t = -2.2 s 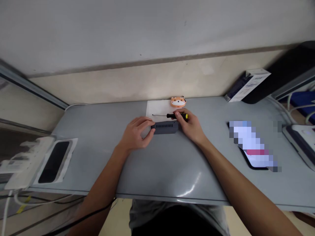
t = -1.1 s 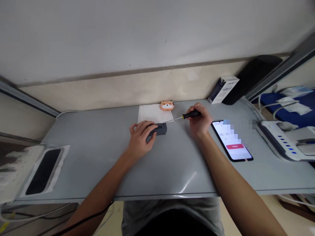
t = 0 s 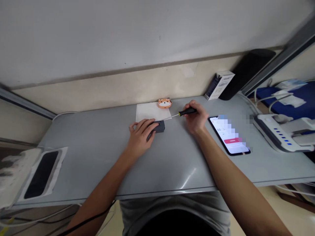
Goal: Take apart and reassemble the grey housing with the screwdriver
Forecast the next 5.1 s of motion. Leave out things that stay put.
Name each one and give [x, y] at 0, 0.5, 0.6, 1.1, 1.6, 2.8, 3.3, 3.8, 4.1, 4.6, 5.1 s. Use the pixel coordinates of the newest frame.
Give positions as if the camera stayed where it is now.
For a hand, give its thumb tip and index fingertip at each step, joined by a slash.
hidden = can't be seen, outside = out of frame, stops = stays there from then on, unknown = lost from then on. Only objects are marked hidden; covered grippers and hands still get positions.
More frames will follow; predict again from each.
black and yellow screwdriver: [182, 113] [182, 114] [182, 113] [183, 113] [182, 113] [183, 140] [177, 138] [168, 139] [167, 139] [169, 141] [174, 129]
grey housing cover with red logo: [157, 127] [156, 128] [156, 127] [158, 128] [158, 127] [161, 134] stops
left hand: [152, 130]/[158, 125] [153, 131]/[161, 125] [154, 131]/[161, 125] [152, 131]/[160, 124] [152, 131]/[160, 123] [152, 129]/[154, 128] [149, 127]/[153, 123] [148, 129]/[154, 127] [148, 132]/[151, 134] [153, 148]/[154, 143] [153, 140]/[155, 143]
right hand: [191, 104]/[191, 108] [190, 103]/[192, 108] [192, 102]/[192, 108] [192, 103]/[193, 108] [191, 104]/[191, 108] [179, 127]/[186, 142] [179, 123]/[179, 138] [170, 127]/[170, 140] [169, 127]/[168, 139] [173, 128]/[171, 141] [182, 114]/[178, 126]

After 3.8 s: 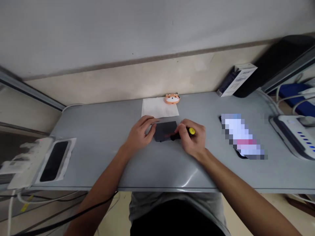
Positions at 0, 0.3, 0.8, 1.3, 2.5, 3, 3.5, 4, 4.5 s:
black and yellow screwdriver: [175, 136] [173, 136] [175, 138] [181, 126] [192, 116] [178, 125] [180, 133] [188, 128] [193, 117]
grey housing cover with red logo: [166, 130] [165, 131] [166, 130] [167, 131] [160, 137] [157, 139] [156, 138] [159, 140] [154, 137]
small black screw: hidden hidden hidden [159, 133] [150, 114] stops
left hand: [154, 124]/[160, 122] [153, 128]/[157, 129] [157, 143]/[159, 138] [158, 135]/[160, 139] [153, 127]/[159, 121] [150, 127]/[160, 127] [150, 122]/[158, 124] [168, 140]/[168, 137] [153, 112]/[153, 114]
right hand: [178, 124]/[177, 137] [176, 124]/[175, 136] [180, 125]/[177, 138] [191, 110]/[186, 123] [207, 101]/[199, 113] [185, 115]/[181, 125] [183, 117]/[183, 131] [197, 111]/[192, 123] [209, 103]/[200, 113]

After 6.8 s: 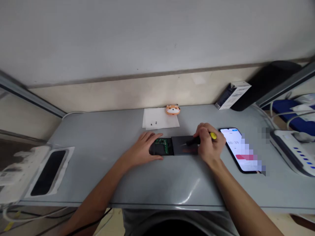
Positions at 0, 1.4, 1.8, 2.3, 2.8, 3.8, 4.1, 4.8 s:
black and yellow screwdriver: [192, 142] [189, 140] [199, 130] [196, 139] [193, 143] [197, 131] [196, 129] [198, 125]
grey housing base tray: [161, 147] [164, 146] [162, 146] [167, 146] [166, 143] [168, 147] stops
green circuit board: [165, 146] [169, 146] [167, 144] [169, 146] [168, 143] [174, 165] [170, 161] [170, 161]
left hand: [162, 159]/[164, 135] [165, 147]/[165, 146] [167, 119]/[166, 121] [175, 154]/[176, 136] [174, 152]/[174, 135] [181, 164]/[178, 144] [173, 134]/[171, 135] [167, 120]/[166, 122]
right hand: [200, 128]/[195, 140] [204, 125]/[195, 137] [215, 117]/[207, 125] [200, 124]/[200, 137] [196, 128]/[199, 142] [211, 116]/[204, 126] [213, 116]/[204, 124] [215, 115]/[205, 121]

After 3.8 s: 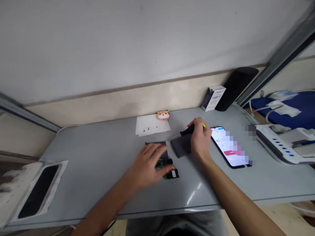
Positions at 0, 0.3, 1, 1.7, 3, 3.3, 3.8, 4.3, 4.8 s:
black and yellow screwdriver: [185, 132] [185, 132] [187, 128] [181, 128] [181, 127] [177, 133] [169, 138] [179, 129] [176, 137]
grey housing cover with red logo: [182, 146] [182, 146] [182, 146] [182, 146] [182, 146] [182, 146] [182, 146] [182, 146] [168, 142]
grey housing base tray: [158, 150] [156, 150] [156, 150] [149, 146] stops
left hand: [173, 166]/[169, 147] [164, 138]/[163, 140] [160, 126]/[159, 128] [141, 143]/[145, 146] [133, 137]/[132, 146] [138, 139]/[132, 151] [140, 142]/[135, 153] [138, 140]/[136, 151] [138, 141]/[136, 149]
right hand: [194, 118]/[190, 128] [196, 118]/[190, 126] [199, 117]/[192, 124] [194, 120]/[187, 124] [191, 113]/[186, 123] [184, 119]/[181, 129] [170, 128]/[172, 140] [189, 120]/[182, 129] [167, 141]/[165, 134]

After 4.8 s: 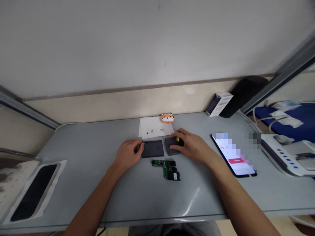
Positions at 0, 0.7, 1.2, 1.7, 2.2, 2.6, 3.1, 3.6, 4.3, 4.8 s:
black and yellow screwdriver: [181, 141] [182, 171] [170, 149] [169, 150] [190, 128] [175, 126] [179, 124] [188, 123] [182, 128] [179, 130]
green circuit board: [167, 168] [166, 166] [156, 147] [159, 149] stops
left hand: [141, 143]/[139, 152] [139, 145]/[143, 144] [140, 147]/[144, 145] [141, 146]/[144, 147] [159, 155]/[160, 140] [159, 156]/[161, 140] [159, 157]/[163, 142] [159, 157]/[161, 143] [156, 141]/[156, 141] [155, 140]/[155, 142]
right hand: [171, 145]/[169, 138] [173, 175]/[168, 168] [160, 154]/[157, 147] [163, 157]/[158, 149] [201, 114]/[195, 123] [177, 120]/[177, 123] [182, 118]/[182, 122] [203, 110]/[194, 119] [194, 113]/[186, 124] [190, 114]/[184, 125]

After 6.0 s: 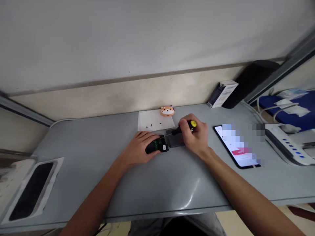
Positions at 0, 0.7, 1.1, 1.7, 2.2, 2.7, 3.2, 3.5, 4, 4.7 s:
black and yellow screwdriver: [176, 131] [174, 133] [173, 132] [165, 131] [169, 125] [169, 125] [169, 126] [172, 127] [172, 124] [170, 126]
left hand: [159, 150]/[161, 139] [160, 150]/[163, 138] [160, 150]/[162, 138] [161, 150]/[161, 141] [161, 149]/[160, 144] stops
right hand: [180, 119]/[181, 128] [176, 121]/[178, 129] [174, 122]/[177, 130] [158, 123]/[165, 129] [171, 114]/[160, 121] [176, 109]/[167, 117] [175, 110]/[166, 115] [181, 109]/[169, 119] [181, 104]/[167, 114] [166, 114]/[171, 118]

